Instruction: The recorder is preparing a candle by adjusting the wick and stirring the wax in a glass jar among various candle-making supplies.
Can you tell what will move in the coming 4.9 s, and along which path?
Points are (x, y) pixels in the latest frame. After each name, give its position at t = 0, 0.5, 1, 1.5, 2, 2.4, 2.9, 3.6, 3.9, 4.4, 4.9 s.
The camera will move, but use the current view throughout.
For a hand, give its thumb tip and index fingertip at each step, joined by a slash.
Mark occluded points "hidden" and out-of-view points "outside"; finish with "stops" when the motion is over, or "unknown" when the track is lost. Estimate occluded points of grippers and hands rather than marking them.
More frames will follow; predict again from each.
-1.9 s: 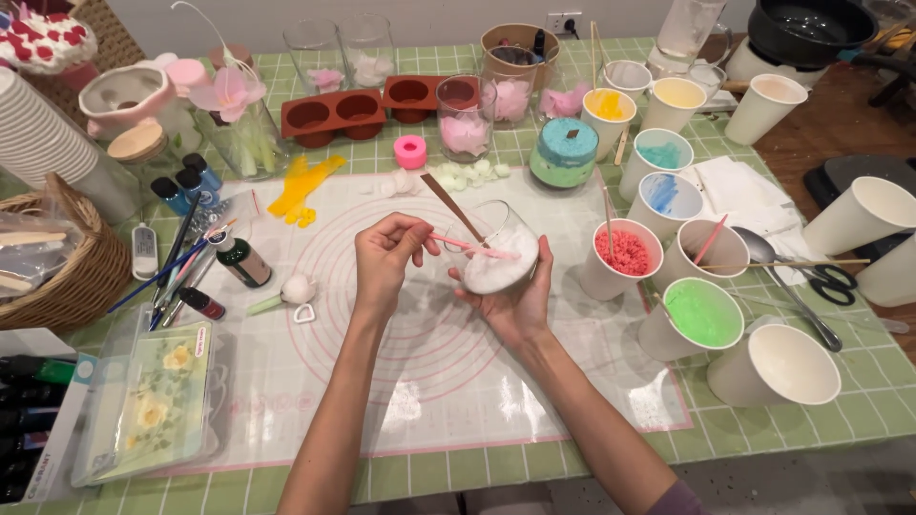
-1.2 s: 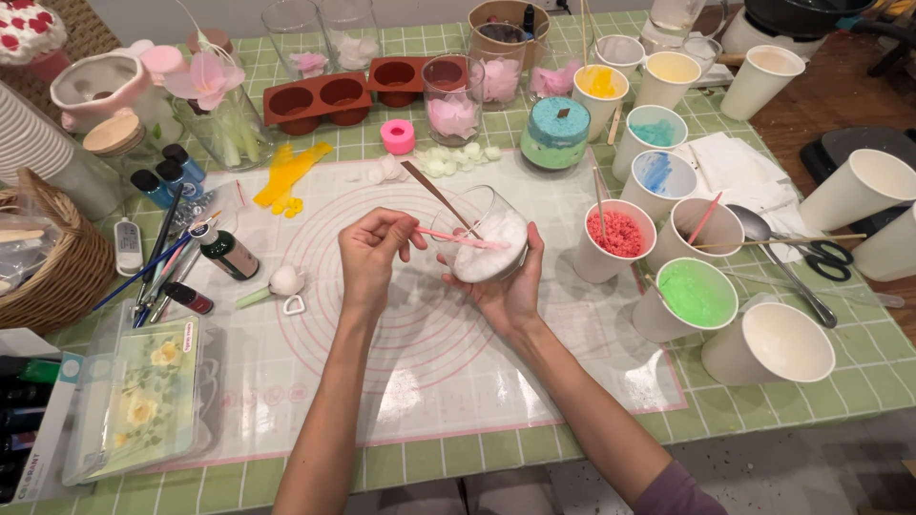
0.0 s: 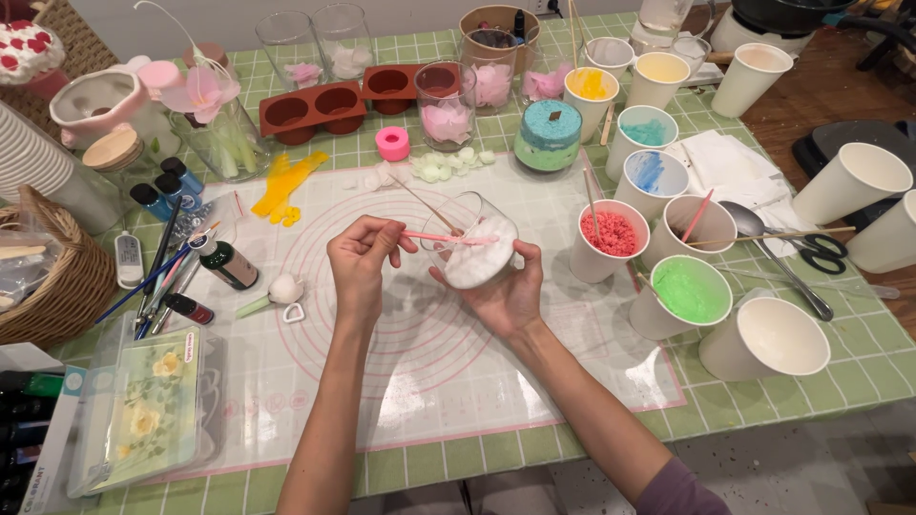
pink stirring stick: (447, 239) (452, 253) (453, 254) (449, 252) (447, 254) (451, 258) (453, 258) stops
left hand: (395, 224)/(401, 228) (407, 231)/(412, 238) (411, 233)/(416, 240) (404, 233)/(406, 237) (403, 232)/(405, 237) (408, 236)/(411, 242) stops
right hand: (519, 237)/(478, 217) (531, 228)/(478, 215) (529, 229)/(476, 216) (528, 227)/(475, 215) (525, 227)/(470, 218) (522, 228)/(466, 222) stops

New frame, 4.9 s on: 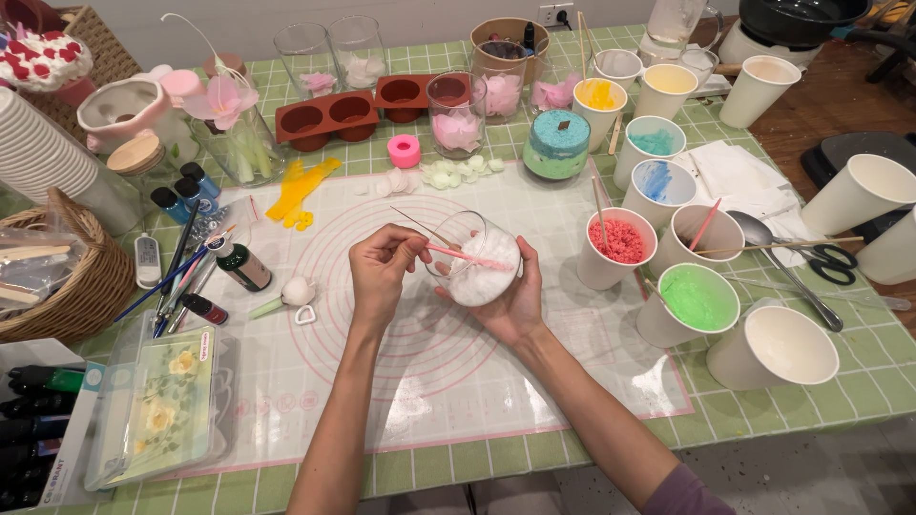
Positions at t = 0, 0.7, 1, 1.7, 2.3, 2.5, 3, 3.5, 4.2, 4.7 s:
pink stirring stick: (464, 256) (463, 253) (463, 251) (454, 240) (454, 243) (456, 248) (464, 257) (467, 255) stops

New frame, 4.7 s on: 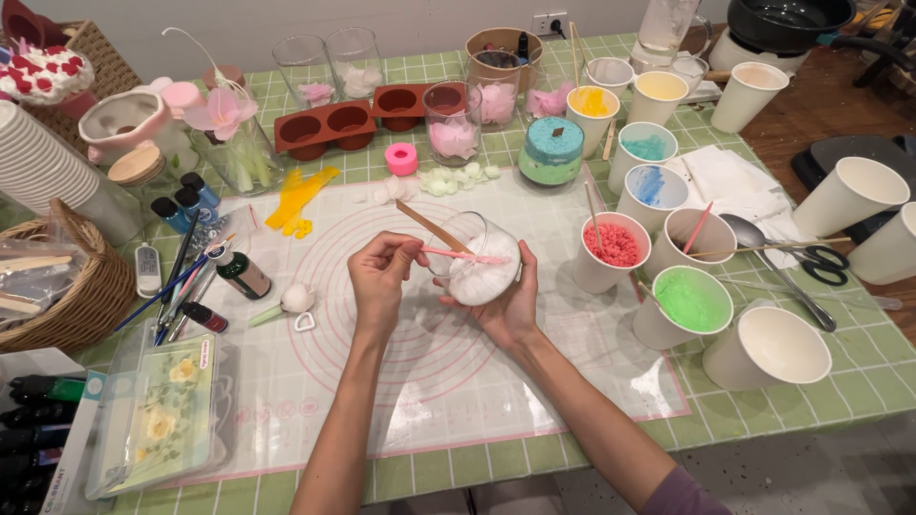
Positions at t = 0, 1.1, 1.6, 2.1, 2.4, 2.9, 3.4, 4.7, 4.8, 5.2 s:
right hand: (523, 240)/(462, 237) (529, 242)/(476, 231) (526, 243)/(474, 230) (523, 245)/(471, 234) (524, 245)/(470, 234) (523, 245)/(470, 237) (525, 245)/(474, 232) (533, 247)/(488, 225) stops

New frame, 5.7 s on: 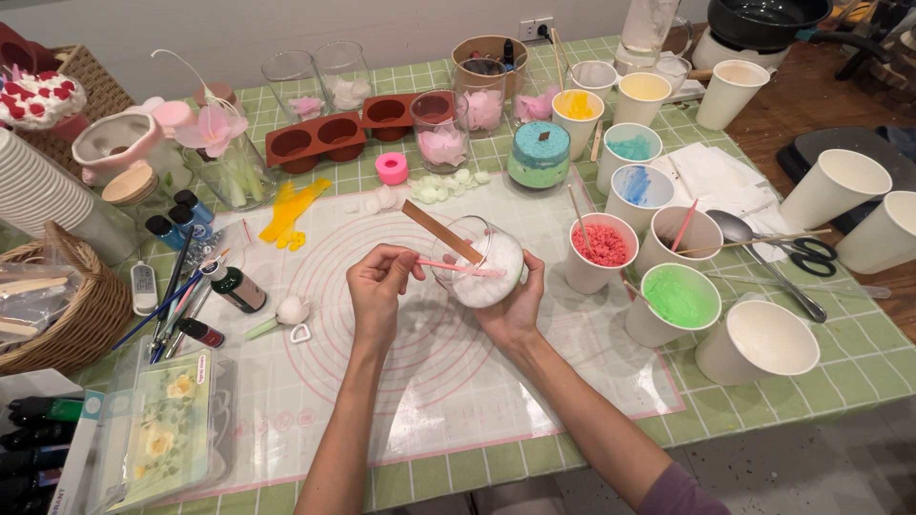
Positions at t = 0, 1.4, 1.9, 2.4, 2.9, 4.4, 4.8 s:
pink stirring stick: (455, 267) (444, 254) (467, 259) (477, 272) (476, 268) (473, 263) (463, 259)
left hand: (411, 252)/(415, 258) (398, 245)/(405, 249) (420, 252)/(426, 255) (434, 258)/(438, 262) (434, 258)/(440, 262) (432, 256)/(438, 260) (420, 250)/(426, 253)
right hand: (526, 249)/(484, 231) (533, 240)/(480, 236) (542, 242)/(491, 248) (538, 243)/(489, 236) (540, 244)/(493, 238) (540, 243)/(499, 233) (537, 241)/(466, 244)

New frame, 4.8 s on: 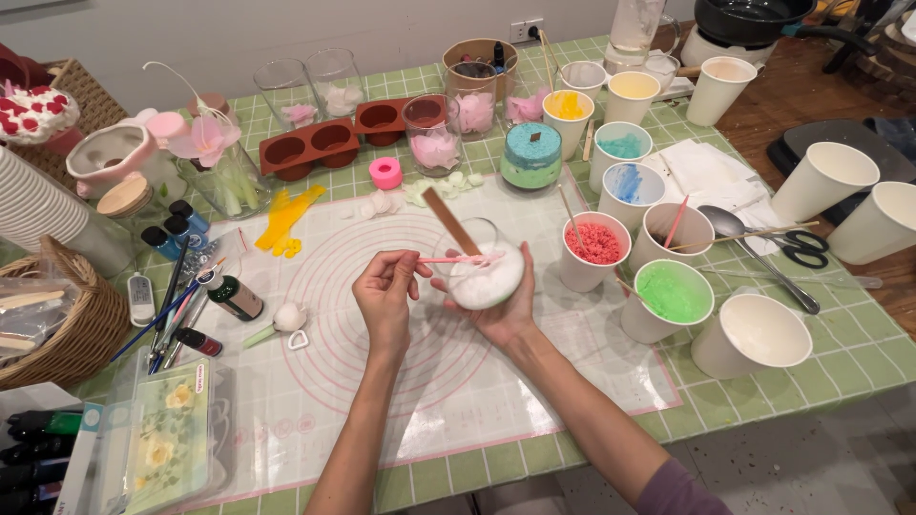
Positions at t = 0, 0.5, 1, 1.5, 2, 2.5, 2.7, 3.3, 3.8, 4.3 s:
glass jar of white wax with wooden wick: (481, 266) (478, 261) (480, 260) (476, 252) (446, 225) (438, 250) (440, 262) (444, 305) (457, 322) (455, 337)
pink stirring stick: (455, 260) (455, 266) (458, 265) (449, 244) (400, 161) (347, 144) (355, 155) (383, 264) (412, 305) (433, 331)
left hand: (411, 253)/(418, 256) (411, 253)/(416, 259) (415, 252)/(421, 258) (407, 238)/(411, 242) (347, 83)/(358, 110) (228, 12)/(264, 76) (239, 32)/(272, 93) (318, 231)/(330, 239) (364, 295)/(368, 297) (400, 326)/(399, 334)
right hand: (528, 240)/(458, 246) (523, 247)/(478, 234) (524, 248)/(480, 233) (529, 239)/(477, 230) (506, 210)/(428, 197) (519, 250)/(415, 216) (523, 236)/(401, 222) (497, 280)/(439, 272) (456, 359)/(465, 293) (448, 380)/(481, 291)

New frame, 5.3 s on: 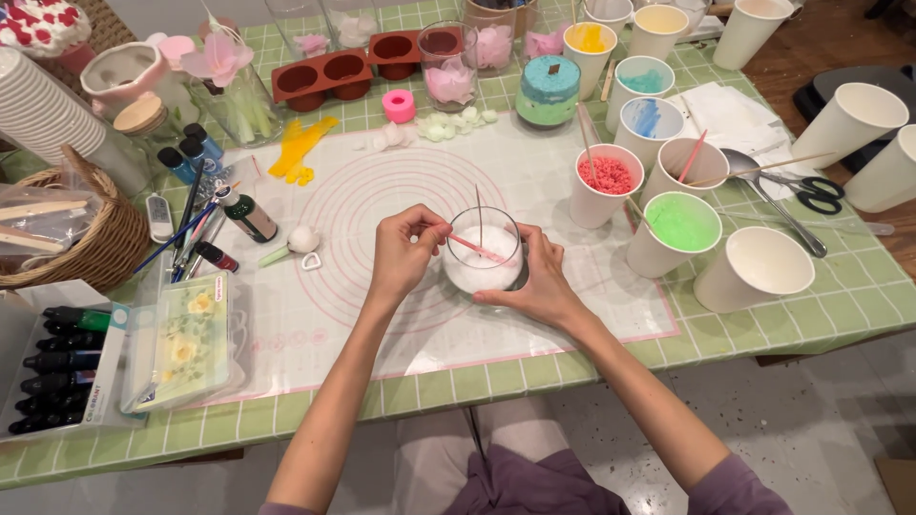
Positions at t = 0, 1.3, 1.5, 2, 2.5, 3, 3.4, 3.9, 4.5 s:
pink stirring stick: (474, 248) (480, 253) (481, 249) (478, 251) (477, 246) (748, 223) (764, 253) (772, 261) (786, 257)
thin wooden stirring stick: (643, 216) (643, 216) (643, 216) (643, 216) (643, 216) (643, 216) (643, 216) (655, 216) (670, 216)
left hand: (444, 227)/(447, 231) (447, 250)/(447, 251) (456, 249)/(456, 250) (452, 248)/(451, 252) (446, 258)/(447, 259) (716, 208)/(711, 204) (779, 225)/(772, 218) (777, 172)/(800, 145) (648, 176)/(650, 188)
right hand: (478, 303)/(517, 228) outside (783, 284)/(785, 246) (782, 275)/(788, 249) (790, 268)/(798, 242) (841, 228)/(842, 214) (843, 238)/(843, 231) (781, 247)/(776, 237) (823, 232)/(802, 232)

